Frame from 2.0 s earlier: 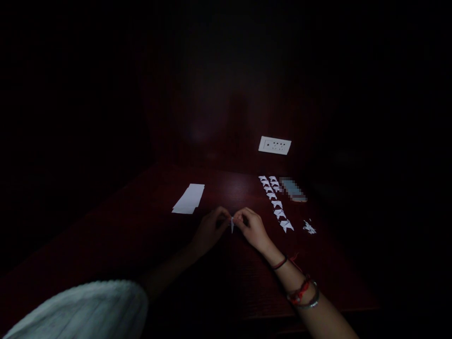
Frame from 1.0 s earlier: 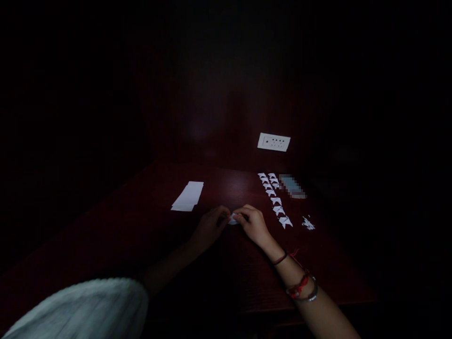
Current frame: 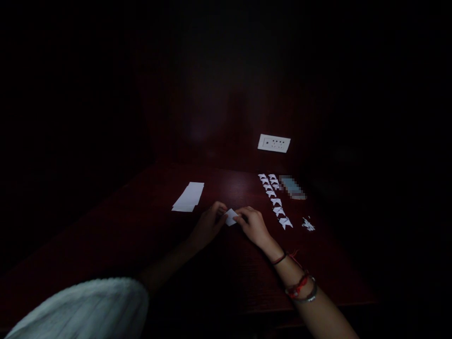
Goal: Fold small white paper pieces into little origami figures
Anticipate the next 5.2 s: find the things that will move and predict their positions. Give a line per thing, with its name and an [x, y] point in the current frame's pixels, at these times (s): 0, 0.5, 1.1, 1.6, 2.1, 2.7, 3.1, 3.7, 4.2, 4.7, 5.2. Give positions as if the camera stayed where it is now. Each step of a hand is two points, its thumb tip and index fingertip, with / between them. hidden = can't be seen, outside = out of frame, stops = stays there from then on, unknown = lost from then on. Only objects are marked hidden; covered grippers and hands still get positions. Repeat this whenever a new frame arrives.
small folded white paper: [230, 218] [232, 221] [232, 223] [228, 219] [231, 221] [232, 223] [233, 224] stops
left hand: [228, 215]/[228, 211] [232, 217]/[232, 219] [230, 218]/[229, 221] [225, 216]/[226, 213] [225, 222]/[230, 207] [226, 225]/[228, 221] [224, 230]/[232, 227] [223, 232]/[233, 227] [222, 233]/[232, 229] [232, 232]/[235, 230] [230, 227]/[234, 211]
right hand: [236, 218]/[233, 217] [236, 219]/[233, 219] [236, 216]/[235, 219] [238, 218]/[233, 217] [242, 215]/[239, 214] [241, 220]/[237, 221] [244, 224]/[240, 226] [248, 229]/[245, 232] [245, 227]/[240, 229] [248, 216]/[245, 218] [242, 219]/[243, 210]

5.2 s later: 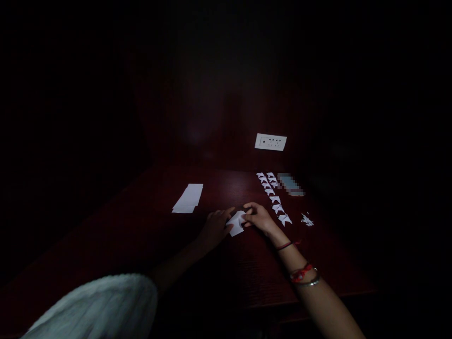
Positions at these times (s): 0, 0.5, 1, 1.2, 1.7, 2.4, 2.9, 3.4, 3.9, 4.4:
small folded white paper: [237, 223] [236, 225] [235, 224] [236, 223] [232, 222] [231, 222] [230, 225] [233, 215] [233, 210] [233, 209]
left hand: [231, 225]/[235, 209] [232, 224]/[237, 210] [228, 220]/[233, 208] [229, 223]/[234, 211] [227, 217]/[229, 219] [228, 219]/[230, 219] [225, 220]/[231, 217] [232, 218]/[232, 215] [232, 213]/[234, 211] [231, 213]/[233, 210]
right hand: [243, 217]/[244, 208] [241, 221]/[240, 208] [240, 222]/[238, 208] [240, 222]/[238, 207] [238, 223]/[234, 210] [238, 222]/[232, 215] [236, 219]/[232, 219] [241, 217]/[236, 207] [240, 210]/[236, 203] [241, 211]/[235, 203]

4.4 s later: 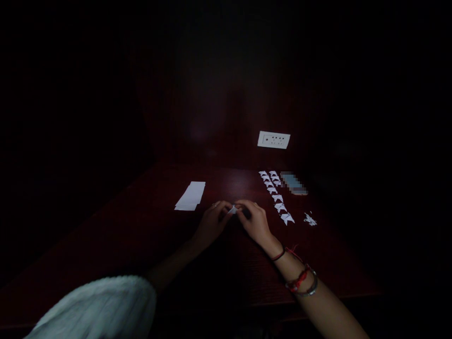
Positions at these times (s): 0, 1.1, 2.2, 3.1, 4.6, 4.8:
small folded white paper: [233, 210] [233, 210] [233, 217] [232, 219] [234, 223] [234, 224]
right hand: [241, 212]/[235, 204] [240, 211]/[238, 206] [237, 214]/[234, 212] [241, 213]/[238, 216] [239, 216]/[236, 213] [238, 216]/[235, 213]

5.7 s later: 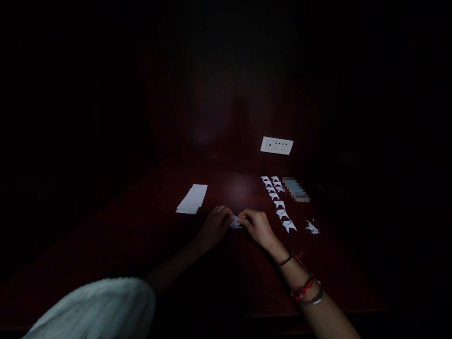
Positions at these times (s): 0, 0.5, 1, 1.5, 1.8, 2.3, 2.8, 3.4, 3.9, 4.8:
left hand: [233, 217]/[233, 219] [234, 218]/[234, 221] [234, 221]/[232, 224] [234, 221]/[237, 224] [233, 225]/[236, 225] [233, 223]/[235, 224] [232, 224]/[233, 225] [232, 222]/[234, 223] [224, 216]/[225, 217] [232, 235]/[239, 232]
right hand: [241, 220]/[238, 221] [239, 219]/[236, 219] [243, 216]/[241, 219] [244, 216]/[242, 219] [242, 220]/[239, 218] [242, 224]/[238, 221] [240, 220]/[238, 222] [239, 219]/[237, 221] [245, 215]/[241, 218] [245, 230]/[242, 223]

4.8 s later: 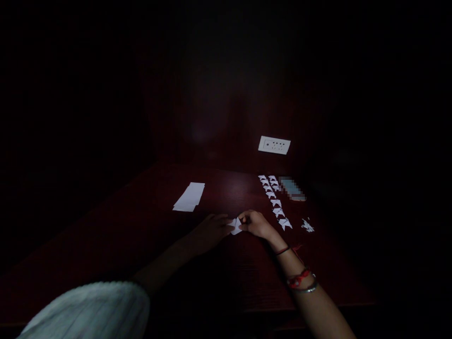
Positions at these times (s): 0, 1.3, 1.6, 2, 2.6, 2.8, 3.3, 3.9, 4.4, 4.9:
left hand: [229, 233]/[236, 229] [229, 233]/[235, 225] [231, 232]/[236, 227] [229, 233]/[235, 228] [229, 232]/[234, 230] [230, 232]/[235, 230] [228, 230]/[234, 224] [229, 228]/[223, 224] stops
right hand: [242, 228]/[239, 221] [240, 230]/[235, 233] [239, 233]/[234, 236] [239, 230]/[234, 230] [240, 232]/[234, 232] [240, 231]/[234, 231] [241, 227]/[236, 226] [237, 227]/[235, 222] stops

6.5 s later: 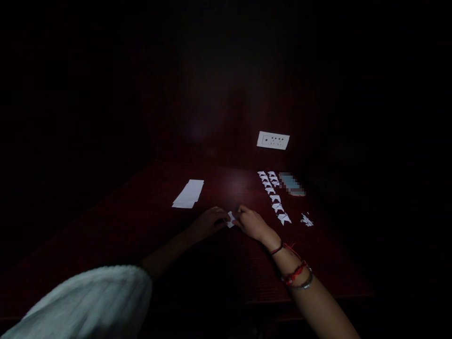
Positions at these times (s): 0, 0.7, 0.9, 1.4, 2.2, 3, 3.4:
left hand: [229, 224]/[232, 222] [226, 228]/[234, 227] [221, 233]/[233, 229] [215, 234]/[229, 230] [223, 227]/[232, 222] stops
right hand: [233, 223]/[233, 218] [234, 223]/[235, 218] [235, 222]/[231, 221] [238, 223]/[231, 223] [238, 220]/[234, 217] [237, 214]/[234, 216] [239, 226]/[233, 220]

